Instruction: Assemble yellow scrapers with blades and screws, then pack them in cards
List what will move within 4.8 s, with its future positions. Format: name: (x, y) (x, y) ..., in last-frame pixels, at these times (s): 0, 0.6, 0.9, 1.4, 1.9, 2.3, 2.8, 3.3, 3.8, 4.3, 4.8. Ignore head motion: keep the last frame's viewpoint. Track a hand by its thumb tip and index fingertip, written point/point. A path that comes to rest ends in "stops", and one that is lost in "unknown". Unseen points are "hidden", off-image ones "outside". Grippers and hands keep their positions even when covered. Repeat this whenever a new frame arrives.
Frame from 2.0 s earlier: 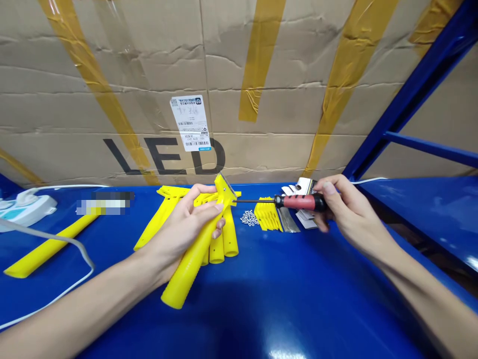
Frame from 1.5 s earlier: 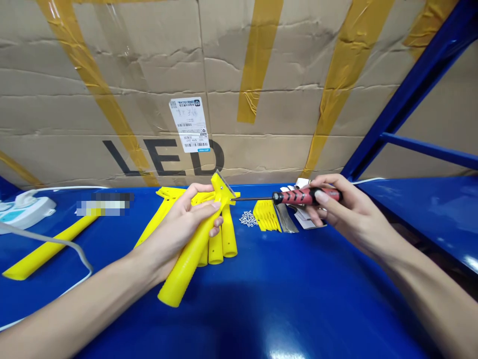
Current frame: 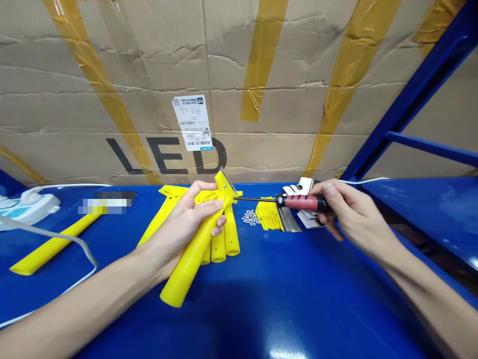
yellow scraper with blade: (199, 241) (199, 242) (198, 242) (196, 238) (188, 227) (197, 240) (202, 243) (205, 251) (205, 249) (206, 252) (208, 247)
red and black screwdriver: (295, 201) (296, 201) (295, 199) (292, 199) (288, 199) (290, 204) (293, 208) (299, 202) (297, 206) (289, 201) (303, 193)
left hand: (225, 200)/(215, 190) (227, 201)/(218, 191) (227, 199)/(218, 190) (227, 198)/(216, 189) (221, 188)/(211, 177) (227, 201)/(218, 190) (227, 208)/(220, 198) (234, 213)/(227, 207) (233, 211)/(222, 202) (237, 211)/(225, 201) (228, 206)/(220, 196)
right hand: (319, 186)/(311, 193) (319, 186)/(312, 194) (318, 187)/(314, 192) (312, 197)/(307, 190) (312, 187)/(302, 197) (301, 210)/(301, 202) (301, 202)/(303, 204) (310, 200)/(314, 197) (313, 210)/(317, 192) (315, 201)/(310, 193) (333, 183)/(331, 182)

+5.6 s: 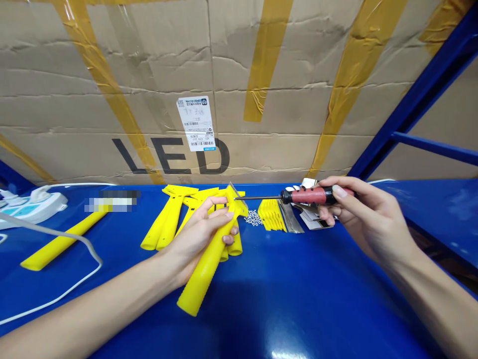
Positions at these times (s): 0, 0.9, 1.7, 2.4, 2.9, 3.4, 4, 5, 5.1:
red and black screwdriver: (301, 196) (295, 201) (298, 199) (296, 201) (291, 200) (293, 200) (290, 201) (293, 203) (295, 205)
right hand: (331, 190)/(323, 185) (321, 194)/(316, 189) (326, 187)/(321, 190) (324, 186)/(319, 193) (317, 198)/(315, 190) (323, 189)/(318, 192) (315, 195)/(309, 196) (310, 204)/(307, 200) (305, 211)/(306, 201)

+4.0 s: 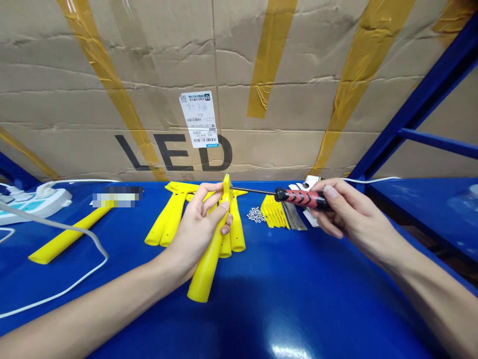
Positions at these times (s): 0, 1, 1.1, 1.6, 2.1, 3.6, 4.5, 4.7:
yellow scraper with blade: (211, 246) (210, 251) (211, 253) (206, 239) (193, 225) (252, 224) (224, 230) (210, 226)
red and black screwdriver: (294, 197) (297, 199) (299, 202) (300, 198) (287, 219) (307, 255) stops
black and white packaging card: hidden hidden hidden (319, 189) (319, 189) (326, 192) (311, 235) (280, 257)
left hand: (238, 201)/(225, 192) (240, 204)/(228, 196) (241, 205)/(229, 197) (235, 193)/(229, 181) (226, 187)/(225, 178) (297, 196)/(283, 177) (259, 189)/(260, 179) (236, 185)/(237, 175)
right hand: (320, 191)/(314, 193) (315, 201)/(312, 196) (310, 207)/(310, 198) (309, 192)/(307, 199) (277, 221)/(276, 208) (318, 209)/(298, 189) (331, 200)/(301, 201) (285, 210)/(273, 209)

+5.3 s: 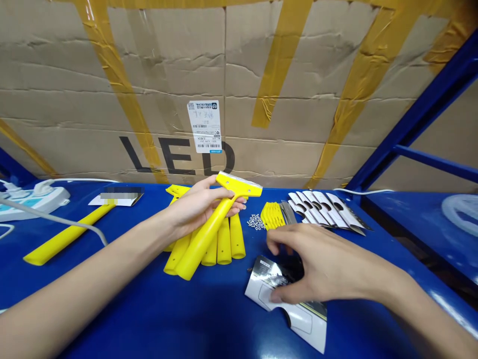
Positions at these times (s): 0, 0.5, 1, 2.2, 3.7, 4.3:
yellow scraper with blade: (211, 227) (198, 223) (186, 213) (195, 182) (253, 264) (263, 273)
black and white packaging card: (288, 302) (266, 261) (242, 245) (252, 232) (248, 210) (254, 209)
left hand: (237, 193)/(238, 184) (229, 188)/(232, 180) (217, 183)/(221, 176) (193, 158)/(177, 140) (242, 207)/(245, 205) (246, 212)/(245, 188)
right hand: (272, 292)/(278, 260) (260, 248)/(258, 229) (261, 232)/(270, 222) (263, 211)/(268, 219) (269, 198)/(284, 211) (268, 203)/(273, 195)

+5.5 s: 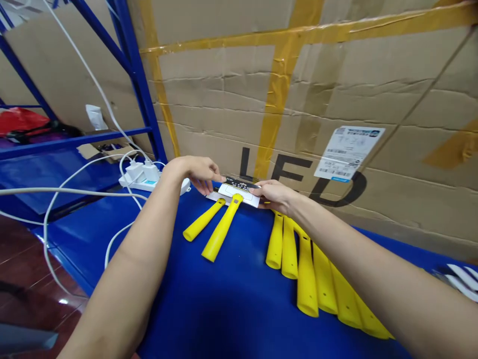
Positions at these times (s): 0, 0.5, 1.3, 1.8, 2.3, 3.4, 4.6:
yellow scraper with blade: (224, 224) (213, 225) (209, 218) (201, 216) stops
black and white packaging card: (240, 191) (232, 199) (232, 196) (223, 192) stops
yellow scraper handle: (289, 245) (289, 245) (289, 245) (287, 244) (258, 252) (335, 257) (340, 283)
yellow scraper handle: (276, 239) (276, 239) (276, 239) (273, 240) (244, 250) (267, 254) (308, 238)
left hand: (231, 188)/(221, 184) (221, 214)/(214, 199) (232, 211)/(222, 196) (302, 232)/(283, 216) (283, 241)/(271, 215) (299, 235)/(280, 227) (333, 220)/(326, 209)
right hand: (246, 189)/(245, 189) (237, 208)/(234, 199) (270, 199)/(267, 201) (337, 230)/(329, 226) (352, 236)/(342, 228) (358, 221)/(358, 226) (366, 216)/(363, 222)

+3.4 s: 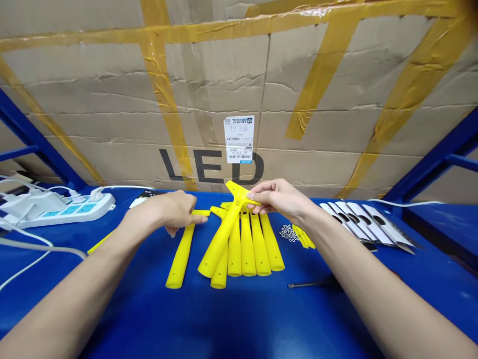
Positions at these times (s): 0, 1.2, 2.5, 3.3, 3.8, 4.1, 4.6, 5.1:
yellow scraper handle: (224, 231) (233, 249) stops
yellow scraper handle: (184, 247) (209, 222) (283, 212) (277, 211) (277, 212) (275, 212) (264, 212) (265, 211)
thin metal blade: hidden hidden hidden (337, 220) (333, 230) (332, 213) (317, 210) (310, 217)
left hand: (209, 221)/(193, 220) (225, 201)/(220, 194) (305, 219)/(302, 210) (296, 218)/(293, 209) (294, 219)/(294, 210) (295, 219)/(291, 206) (281, 217)/(279, 210) (281, 217)/(283, 207)
right hand: (245, 196)/(244, 200) (254, 190)/(258, 194) (333, 230)/(331, 228) (342, 225)/(331, 218) (341, 235)/(330, 228) (337, 218)/(322, 201) (312, 215)/(321, 209) (304, 215)/(298, 197)

